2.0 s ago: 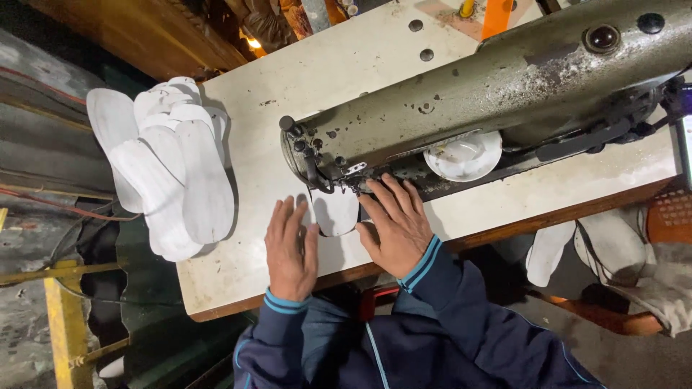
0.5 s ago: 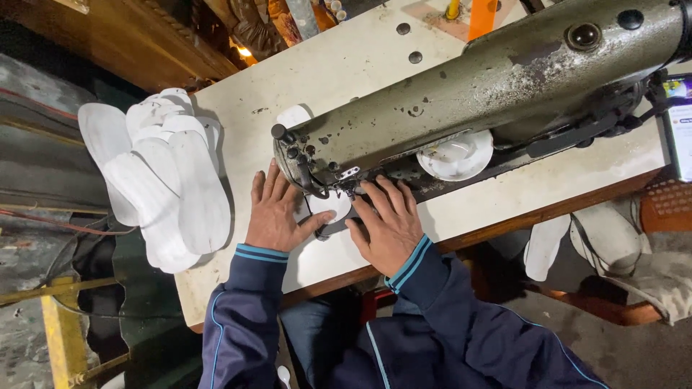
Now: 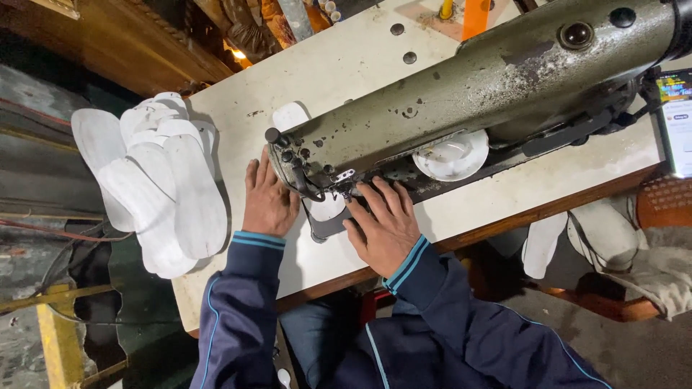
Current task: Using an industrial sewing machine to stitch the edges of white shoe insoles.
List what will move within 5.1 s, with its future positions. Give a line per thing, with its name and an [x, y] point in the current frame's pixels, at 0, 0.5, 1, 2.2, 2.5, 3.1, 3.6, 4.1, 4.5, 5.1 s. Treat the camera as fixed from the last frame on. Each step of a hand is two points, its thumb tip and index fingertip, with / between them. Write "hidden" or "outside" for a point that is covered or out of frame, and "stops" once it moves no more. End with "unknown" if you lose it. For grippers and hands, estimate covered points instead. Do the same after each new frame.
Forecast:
white shoe insole: [322, 202] [320, 200] [281, 119] [279, 201] [282, 208] [301, 230] [319, 243] [321, 238] [325, 234] [327, 229]
left hand: [298, 187]/[295, 156] [297, 189]/[294, 148] [296, 183]/[288, 146] [293, 228]/[269, 209] [293, 238]/[272, 220] [308, 273]/[289, 260] [342, 305]/[320, 281] [343, 304]/[325, 282] [346, 300]/[329, 278] [353, 293]/[337, 272]

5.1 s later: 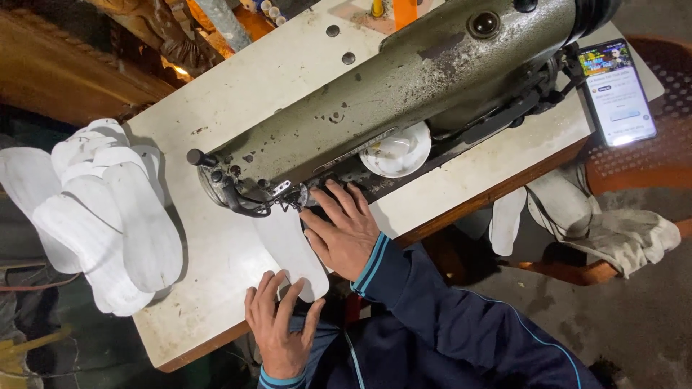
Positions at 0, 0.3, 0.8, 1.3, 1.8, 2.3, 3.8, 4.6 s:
white shoe insole: [285, 241] [287, 239] [286, 234] [286, 230] [286, 233] [285, 229] [286, 225] [286, 223]
left hand: [321, 301]/[302, 283] [320, 298]/[302, 280] [316, 292]/[298, 276] [313, 287]/[296, 270] [311, 281]/[295, 266] [317, 272]/[300, 259] [303, 255]/[290, 240] [292, 246]/[277, 224]

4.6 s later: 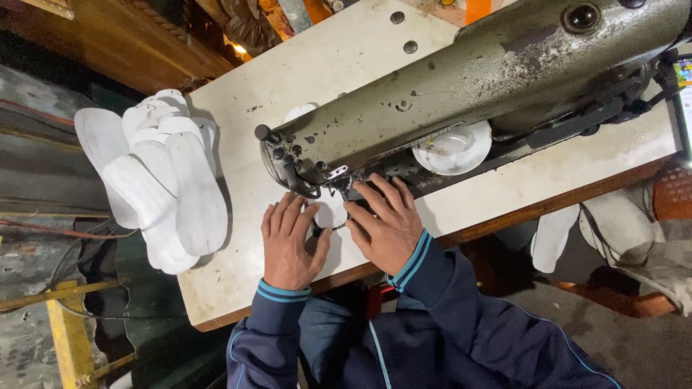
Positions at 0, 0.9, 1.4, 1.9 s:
left hand: [330, 230]/[318, 207] [318, 217]/[309, 192] [321, 212]/[303, 195] [322, 207]/[305, 188]

